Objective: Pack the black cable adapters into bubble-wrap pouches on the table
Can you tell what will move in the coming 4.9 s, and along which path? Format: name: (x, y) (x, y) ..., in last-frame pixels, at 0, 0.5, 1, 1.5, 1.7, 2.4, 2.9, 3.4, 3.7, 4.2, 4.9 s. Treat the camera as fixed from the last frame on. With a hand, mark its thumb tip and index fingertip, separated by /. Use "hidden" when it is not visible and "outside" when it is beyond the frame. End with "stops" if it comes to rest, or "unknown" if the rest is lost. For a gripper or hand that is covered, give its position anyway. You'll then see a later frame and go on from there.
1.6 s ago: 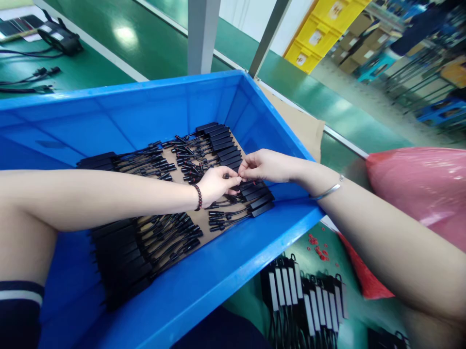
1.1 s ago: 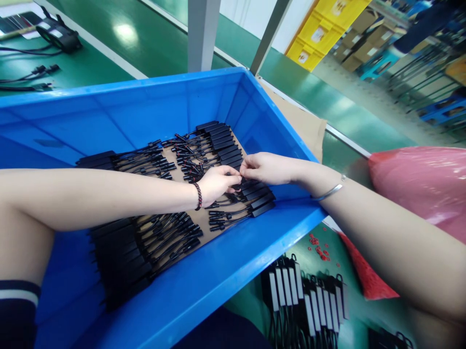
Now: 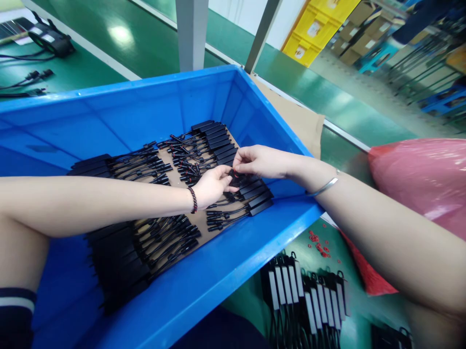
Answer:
black cable adapter: (239, 180) (239, 182) (240, 183) (240, 181) (238, 182) (232, 190) (232, 190) hidden hidden hidden hidden
black cable adapter: hidden hidden hidden hidden hidden (243, 209) (243, 209) (239, 213) (241, 210) (246, 206) (245, 195)
left hand: (233, 179)/(237, 174) (235, 174)/(233, 175) (238, 178)/(236, 177) (236, 172)/(231, 172) (239, 193)/(236, 171) (217, 213)/(211, 217) (219, 225)/(218, 222) (228, 234)/(223, 234) (235, 233)/(235, 217) (249, 214)/(249, 210) (244, 187)/(242, 186)
right hand: (238, 171)/(237, 171) (239, 173)/(237, 172) (244, 177)/(242, 179) (244, 165)/(242, 165) (243, 163)/(243, 163) (242, 165)/(242, 165) (244, 166)/(244, 166) (244, 165)/(244, 166) (242, 165)/(242, 165) (245, 171)/(243, 170) (253, 185)/(249, 185)

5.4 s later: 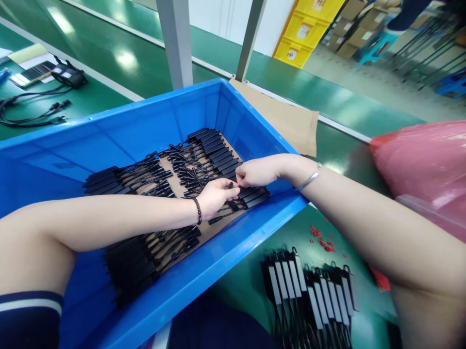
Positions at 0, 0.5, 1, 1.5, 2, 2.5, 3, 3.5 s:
left hand: (241, 191)/(239, 189) (242, 189)/(239, 189) (232, 184)/(234, 181) (233, 185)/(234, 183) (232, 184)/(233, 183) (232, 184)/(231, 183) (233, 183)/(232, 183) (237, 189)/(237, 189)
right hand: (246, 186)/(245, 190) (239, 169)/(232, 168) (233, 172)/(242, 178) (237, 173)/(237, 178) (235, 174)/(232, 179) (236, 178)/(233, 181) (236, 181)/(236, 182) (244, 185)/(243, 188)

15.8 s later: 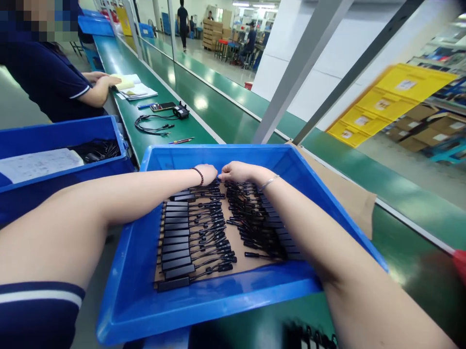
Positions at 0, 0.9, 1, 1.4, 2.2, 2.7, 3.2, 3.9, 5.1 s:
black cable adapter: hidden (211, 184) (211, 184) (214, 183) (217, 178) (218, 177) (218, 181) stops
left hand: (212, 180)/(211, 180) (210, 186)/(211, 182) (211, 187)/(213, 182) (212, 188)/(215, 180) (216, 184)/(216, 183) (221, 180)/(223, 178) stops
right hand: (220, 178)/(227, 182) (232, 177)/(230, 179) (229, 176)/(229, 180) (230, 178)/(227, 179) (229, 181)/(225, 180) (227, 177)/(225, 177) (225, 179)/(225, 177) (226, 180)/(225, 181) (235, 177)/(232, 178)

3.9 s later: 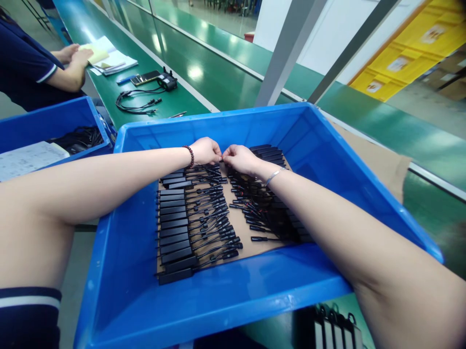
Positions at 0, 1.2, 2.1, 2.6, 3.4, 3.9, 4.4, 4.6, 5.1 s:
left hand: (222, 161)/(220, 159) (223, 161)/(223, 158) (208, 163)/(211, 159) (215, 166)/(220, 158) (219, 165)/(218, 164) (218, 164)/(220, 163) (215, 166)/(217, 163) (208, 166)/(212, 167) (207, 170)/(215, 163)
right hand: (224, 159)/(224, 160) (235, 155)/(232, 156) (234, 156)/(232, 157) (228, 159)/(227, 160) (223, 162)/(221, 163) (225, 163)/(224, 164) stops

